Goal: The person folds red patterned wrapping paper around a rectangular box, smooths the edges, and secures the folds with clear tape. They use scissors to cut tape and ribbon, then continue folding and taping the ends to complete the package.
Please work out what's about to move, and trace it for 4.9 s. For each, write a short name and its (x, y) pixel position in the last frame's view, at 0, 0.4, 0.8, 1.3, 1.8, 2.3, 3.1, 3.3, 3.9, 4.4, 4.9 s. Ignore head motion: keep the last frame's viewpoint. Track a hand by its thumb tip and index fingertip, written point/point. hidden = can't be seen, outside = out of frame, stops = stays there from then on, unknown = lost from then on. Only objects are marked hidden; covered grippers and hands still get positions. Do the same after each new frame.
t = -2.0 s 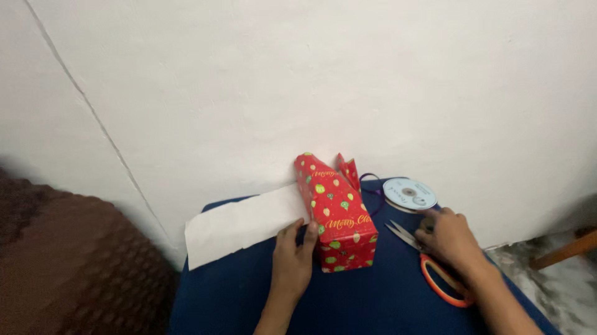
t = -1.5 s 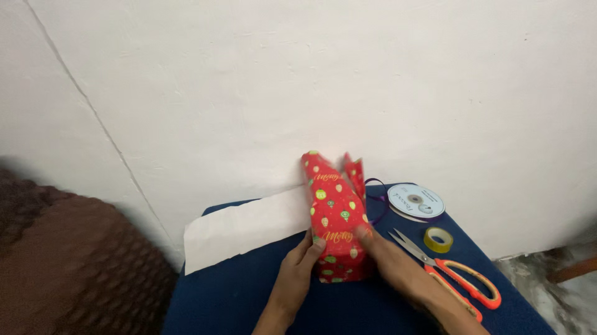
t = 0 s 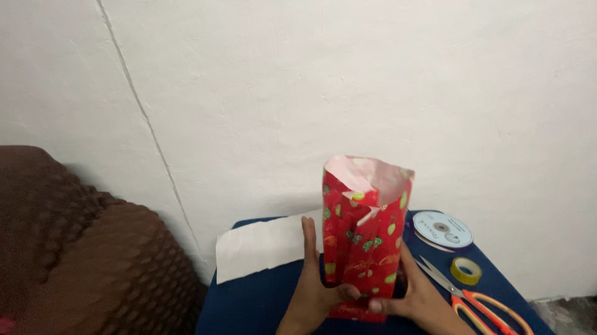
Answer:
box in red patterned wrapping paper: (365, 245) (376, 246) (378, 266) (375, 261) (384, 271) (384, 269) (385, 269) (385, 272) (383, 271) (376, 263) (375, 257)
left hand: (357, 287)/(306, 225) (365, 272)/(327, 217) (354, 288)/(331, 245) (363, 320)/(310, 215) outside/(325, 230) (393, 327)/(328, 234) (391, 329)/(332, 235) (390, 328)/(330, 237) (394, 330)/(333, 236) (383, 329)/(321, 236) (370, 311)/(345, 244)
right hand: (370, 303)/(384, 230) (366, 294)/(384, 240) (381, 309)/(384, 249) (449, 299)/(437, 195) (347, 198)/(364, 177) (352, 196)/(348, 177) (360, 207)/(339, 208) (360, 195)/(341, 202) (384, 260)/(367, 229) (456, 198)/(464, 156) (378, 302)/(393, 258)

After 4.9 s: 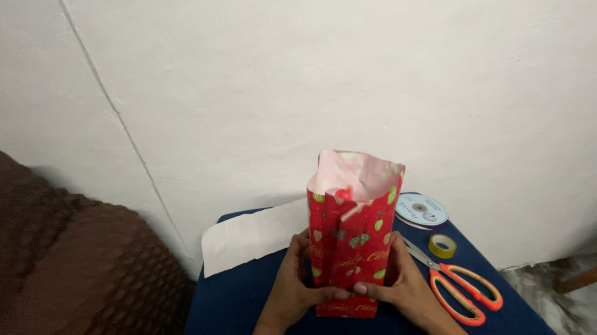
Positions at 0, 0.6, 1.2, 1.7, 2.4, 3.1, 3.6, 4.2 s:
box in red patterned wrapping paper: (352, 242) (352, 245) (359, 252) (355, 256) (358, 258) (356, 260) (354, 263) (376, 261)
left hand: (348, 294)/(323, 231) (342, 271)/(332, 251) (341, 274)/(330, 262) (339, 265)/(334, 260) (342, 271)/(333, 274) (344, 267)/(336, 253) (344, 267)/(318, 231) (327, 257)/(328, 228)
right hand: (356, 284)/(370, 241) (356, 270)/(363, 229) (367, 268)/(366, 251) (360, 272)/(358, 255) (367, 272)/(364, 254) (360, 270)/(359, 252) (358, 270)/(373, 225) (380, 268)/(386, 225)

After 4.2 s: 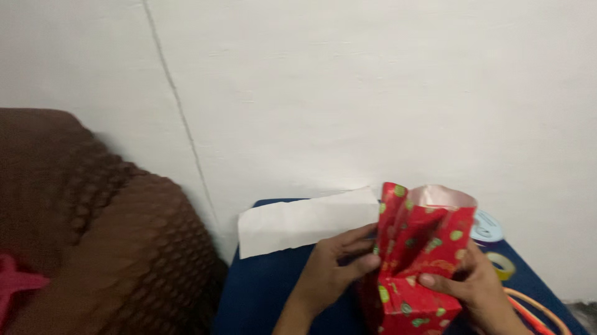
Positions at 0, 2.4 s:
box in red patterned wrapping paper: (419, 270) (443, 285)
left hand: (375, 257)/(374, 228) (392, 280)/(389, 260)

